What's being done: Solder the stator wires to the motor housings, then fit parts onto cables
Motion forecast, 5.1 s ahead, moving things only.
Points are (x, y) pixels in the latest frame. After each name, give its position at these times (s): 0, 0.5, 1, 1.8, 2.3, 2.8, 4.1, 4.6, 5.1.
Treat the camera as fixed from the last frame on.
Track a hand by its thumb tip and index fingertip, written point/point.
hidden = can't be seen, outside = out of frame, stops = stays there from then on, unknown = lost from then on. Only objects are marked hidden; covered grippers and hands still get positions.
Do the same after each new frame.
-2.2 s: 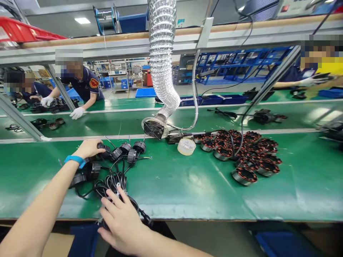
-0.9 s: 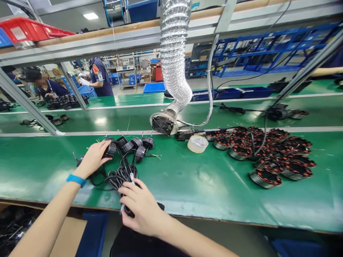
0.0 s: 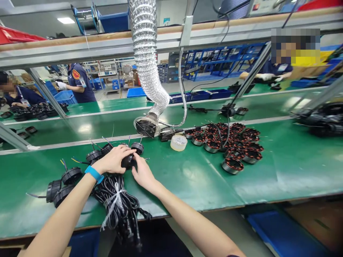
tied bundle of black cables: (118, 201) (118, 201) (118, 201) (118, 201) (118, 201) (118, 201) (120, 176) (122, 160) (143, 158)
left hand: (125, 165)/(136, 150) (102, 146)/(93, 141) (96, 144)/(93, 138) (89, 171)/(88, 166) unknown
right hand: (134, 166)/(132, 151) (128, 152)/(126, 143) (115, 151)/(110, 146) (78, 153)/(70, 150) (89, 153)/(86, 148) (94, 152)/(93, 144) (130, 188)/(113, 179) (132, 162)/(120, 160) (157, 159)/(146, 158)

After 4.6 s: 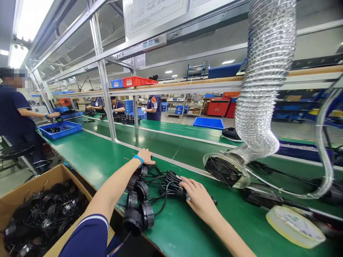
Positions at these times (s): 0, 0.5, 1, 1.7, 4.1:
tied bundle of black cables: (177, 186) (202, 201) (217, 208) stops
left hand: (156, 163)/(152, 156) (164, 167)/(165, 165) (158, 163)/(160, 162) (157, 134)/(156, 134) (144, 154)/(141, 155)
right hand: (193, 196)/(179, 185) (234, 218)/(214, 205) (177, 175)/(171, 166) (154, 165)/(156, 163) (159, 153)/(157, 156)

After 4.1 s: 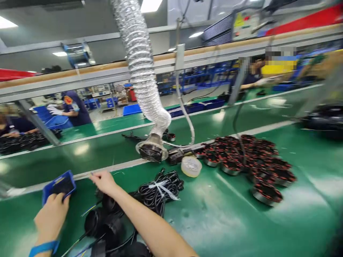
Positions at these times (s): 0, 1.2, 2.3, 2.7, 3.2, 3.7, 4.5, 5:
small blue parts bin: (60, 188) (52, 195) stops
left hand: (68, 194)/(66, 197) (60, 189)/(64, 185) (62, 187)/(62, 184) (65, 181)/(65, 177) (75, 180)/(75, 176) (76, 180)/(76, 176) (80, 179)/(80, 177) (75, 178)/(74, 176)
right hand: (88, 179)/(88, 184) (87, 189)/(84, 192) (88, 189)/(86, 192) (88, 186)/(86, 190) (87, 186)/(85, 189) (87, 186)/(85, 189) (88, 182)/(86, 188) (86, 186)/(84, 191)

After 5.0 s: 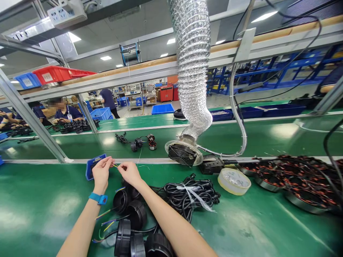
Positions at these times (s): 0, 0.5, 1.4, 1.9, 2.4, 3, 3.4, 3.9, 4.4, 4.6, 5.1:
black motor housing with wires: (128, 183) (128, 184) (128, 183) (128, 183) (128, 183) (128, 182) (128, 181) (129, 176) (134, 170) (136, 168) (141, 163)
black motor housing with wires: (135, 192) (135, 192) (135, 192) (135, 192) (135, 192) (135, 192) (135, 192) (135, 192) (133, 192) (134, 191) (132, 185)
left hand: (113, 158)/(111, 157) (113, 159)/(112, 157) (116, 161)/(118, 157) (114, 159)/(116, 156) (117, 161)/(120, 157) (120, 163)/(117, 156) (123, 164)/(121, 157) (103, 165)/(103, 164) (103, 169)/(104, 169) (102, 168)/(103, 167) (99, 166)/(102, 164)
right hand: (119, 167)/(117, 171) (120, 167)/(117, 170) (120, 167)/(118, 170) (119, 169)/(116, 172) (119, 167)/(116, 169) (122, 171)/(120, 165) (122, 170)/(121, 164) (127, 164)/(128, 161) (124, 189)/(121, 187) (124, 181)/(123, 182) (125, 171)/(123, 171)

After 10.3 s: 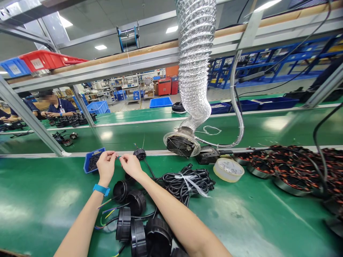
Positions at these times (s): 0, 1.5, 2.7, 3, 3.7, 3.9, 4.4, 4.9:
black motor housing with wires: (130, 177) (130, 177) (137, 167) stops
black motor housing with wires: (120, 191) (120, 191) (120, 191) (122, 197) (130, 178) (128, 178) stops
left hand: (117, 153)/(115, 153) (118, 154)/(120, 153) (103, 157)/(104, 157) (104, 160)/(104, 158) (100, 159)/(104, 157) stops
right hand: (121, 158)/(120, 164) (120, 159)/(119, 165) (121, 163)/(122, 155) (111, 205)/(109, 203) (117, 162)/(115, 166) (116, 163)/(112, 161) (113, 164)/(113, 167) (114, 163)/(115, 168)

